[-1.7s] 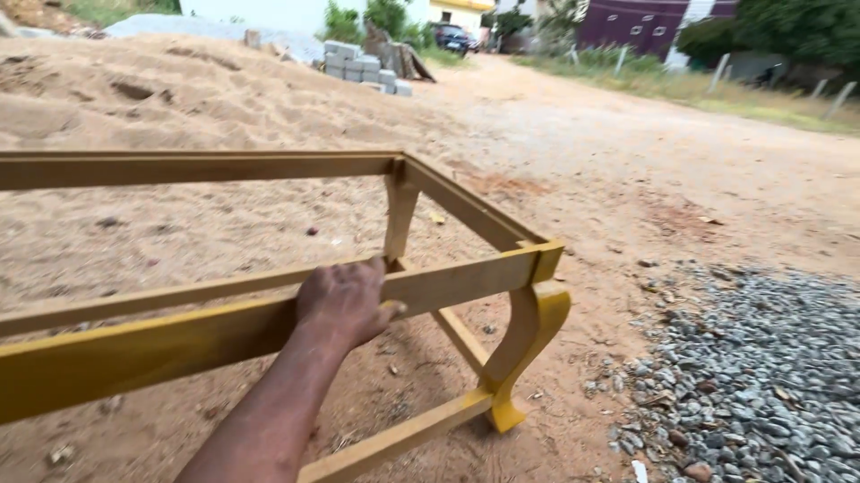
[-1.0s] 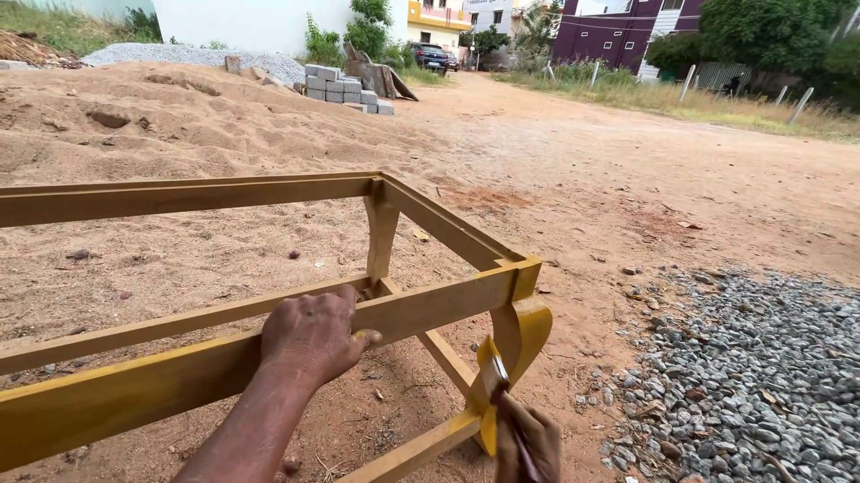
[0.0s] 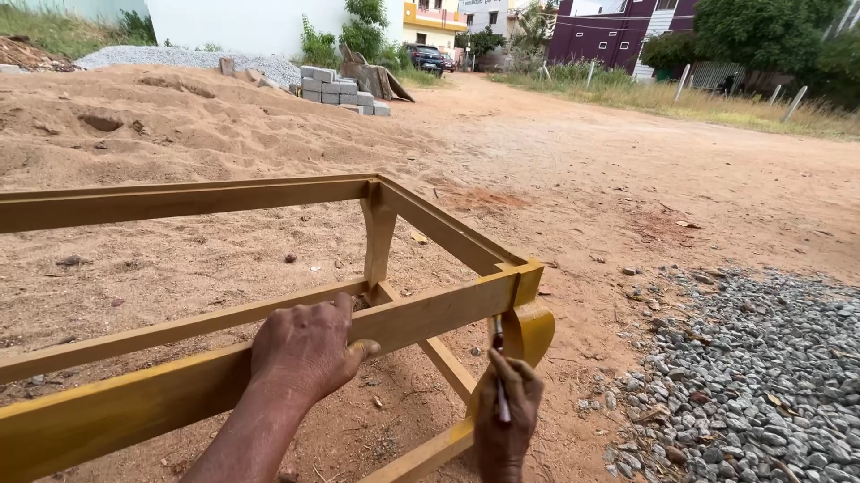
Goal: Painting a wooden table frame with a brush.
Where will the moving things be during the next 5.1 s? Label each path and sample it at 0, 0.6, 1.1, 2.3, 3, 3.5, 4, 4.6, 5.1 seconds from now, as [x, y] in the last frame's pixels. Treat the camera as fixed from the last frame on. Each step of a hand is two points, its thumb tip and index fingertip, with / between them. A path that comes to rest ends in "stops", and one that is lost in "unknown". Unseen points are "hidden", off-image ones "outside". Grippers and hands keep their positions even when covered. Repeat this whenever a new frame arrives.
paintbrush with dark red handle: [500, 362] [502, 378] [494, 382] [529, 428] [486, 388] [466, 371] [468, 356] [451, 364] [446, 381]
right hand: [489, 376]/[491, 357] [496, 408]/[498, 386] [486, 412]/[484, 390] [511, 480]/[509, 471] [467, 389]/[477, 387] [459, 374]/[470, 374] [459, 364]/[469, 361] [448, 370]/[442, 365] [422, 422]/[432, 421]

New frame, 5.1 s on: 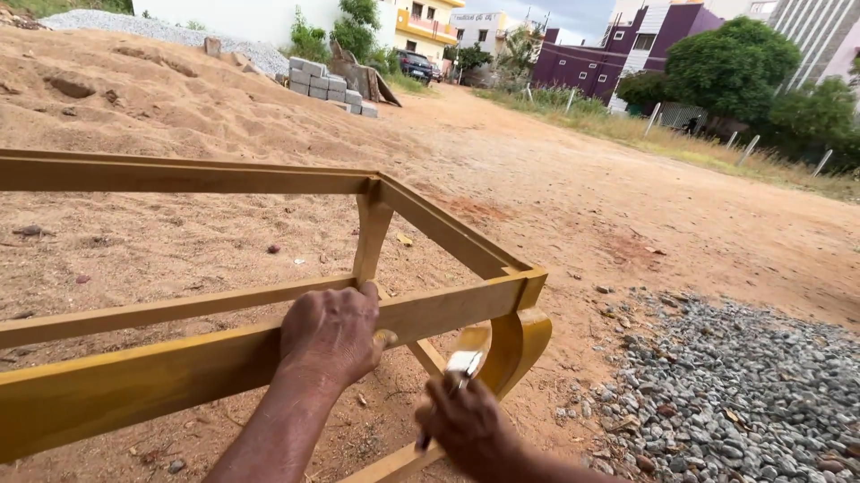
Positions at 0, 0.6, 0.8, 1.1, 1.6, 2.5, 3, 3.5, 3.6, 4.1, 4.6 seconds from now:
paintbrush with dark red handle: [454, 380] [455, 427] [478, 412] [509, 381] [512, 430] [483, 411] [495, 345] [453, 409] [455, 387] [456, 353] [461, 391]
right hand: [428, 419]/[438, 419] [444, 429]/[443, 423] [467, 414]/[468, 404] [505, 388]/[499, 374] [512, 454]/[509, 451] [471, 408]/[471, 400] [493, 383]/[478, 367] [440, 420]/[438, 414] [449, 400]/[449, 397] [442, 385]/[445, 389] [434, 405]/[434, 401]

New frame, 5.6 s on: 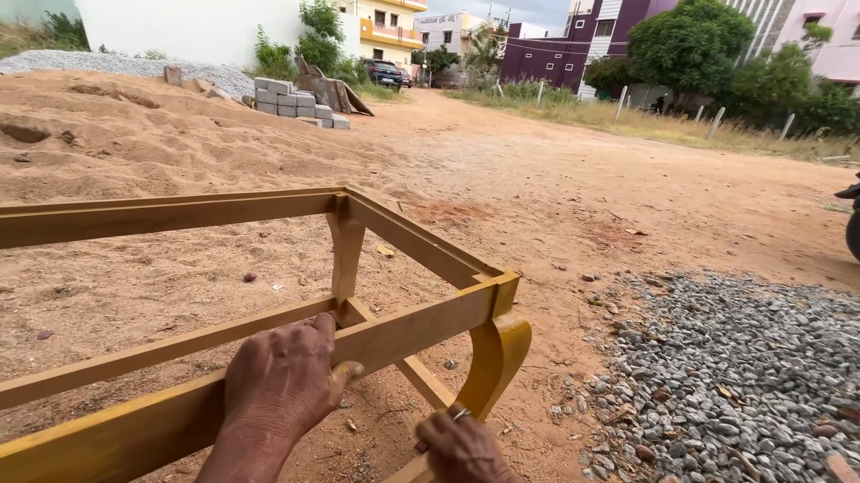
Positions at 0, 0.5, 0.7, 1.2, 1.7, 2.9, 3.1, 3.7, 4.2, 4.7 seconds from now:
paintbrush with dark red handle: [445, 421] [458, 395] [462, 412] [471, 450] [619, 332] [501, 437] [488, 449] [372, 397] [397, 402] [374, 415]
left hand: [351, 370]/[314, 351] [347, 373]/[313, 348] [341, 374]/[321, 340] [350, 371]/[310, 343] [348, 371]/[312, 346] [348, 368]/[305, 350] [339, 373]/[295, 357] [339, 374]/[306, 352] stops
right hand: [422, 448]/[421, 438] [437, 436]/[433, 434] unknown

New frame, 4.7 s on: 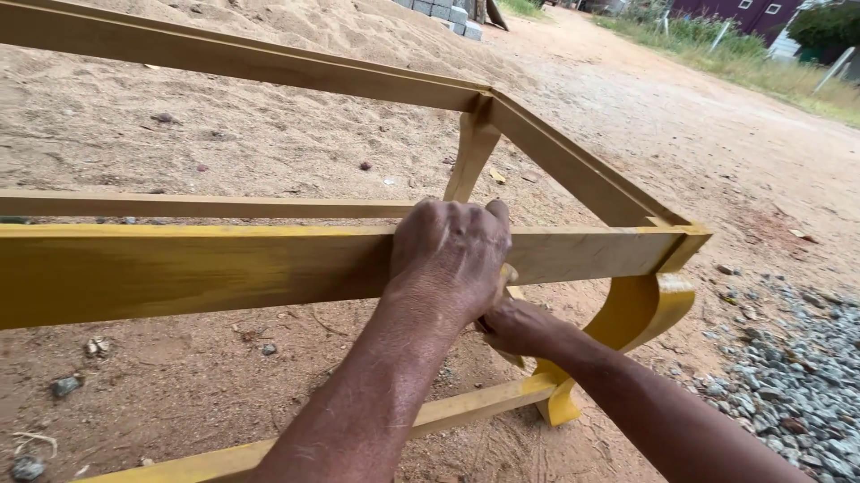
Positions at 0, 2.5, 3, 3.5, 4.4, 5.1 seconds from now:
paintbrush with dark red handle: [486, 329] hidden hidden hidden [755, 311] [755, 292]
left hand: [507, 277]/[473, 234] [500, 297]/[484, 207] [492, 296]/[482, 202] [489, 289]/[476, 198] [503, 294]/[473, 204] [472, 286]/[474, 209]

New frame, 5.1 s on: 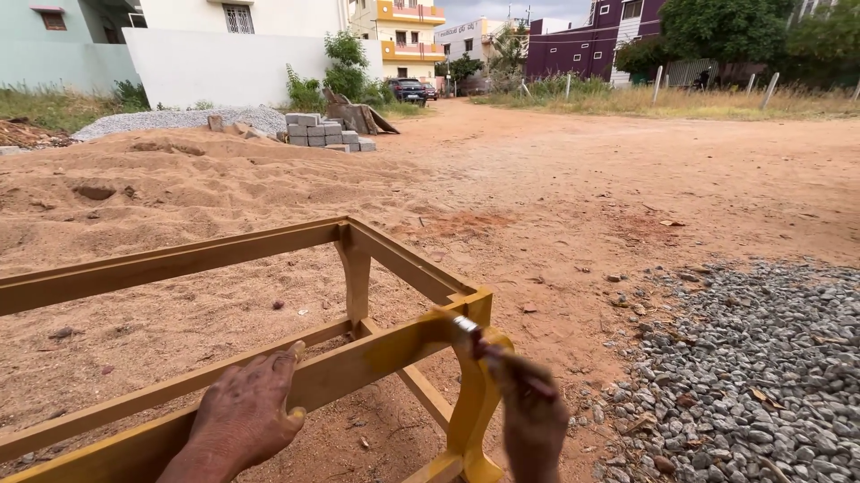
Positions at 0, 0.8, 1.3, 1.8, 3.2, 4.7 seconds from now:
paintbrush with dark red handle: [484, 345] [512, 392] [457, 384] hidden [433, 326] [459, 352]
left hand: [297, 417]/[288, 351] [300, 417]/[289, 352] [303, 419]/[295, 349] [300, 407]/[295, 349] [286, 457]/[287, 410] [284, 421]/[241, 371]
right hand: [498, 373]/[500, 361] [522, 409]/[526, 403] [456, 408]/[456, 399] unknown

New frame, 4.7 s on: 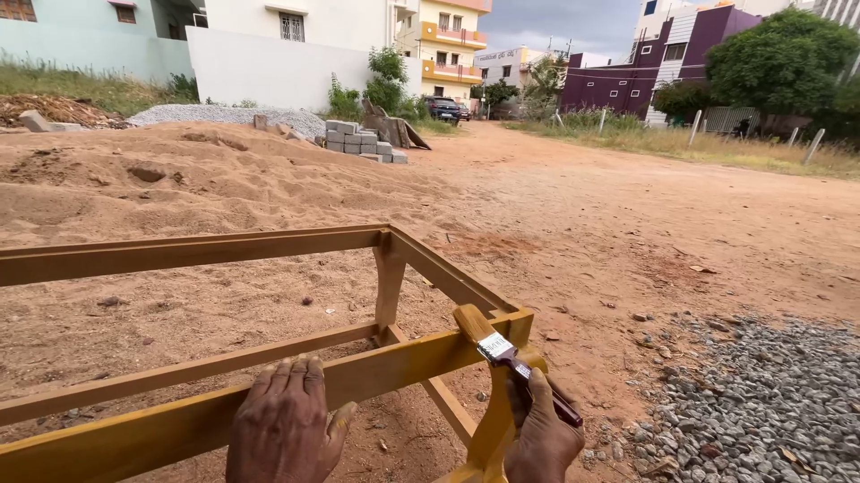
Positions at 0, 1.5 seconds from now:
paintbrush with dark red handle: [512, 362] [464, 403]
right hand: [538, 372]/[543, 378] [468, 414]/[466, 409]

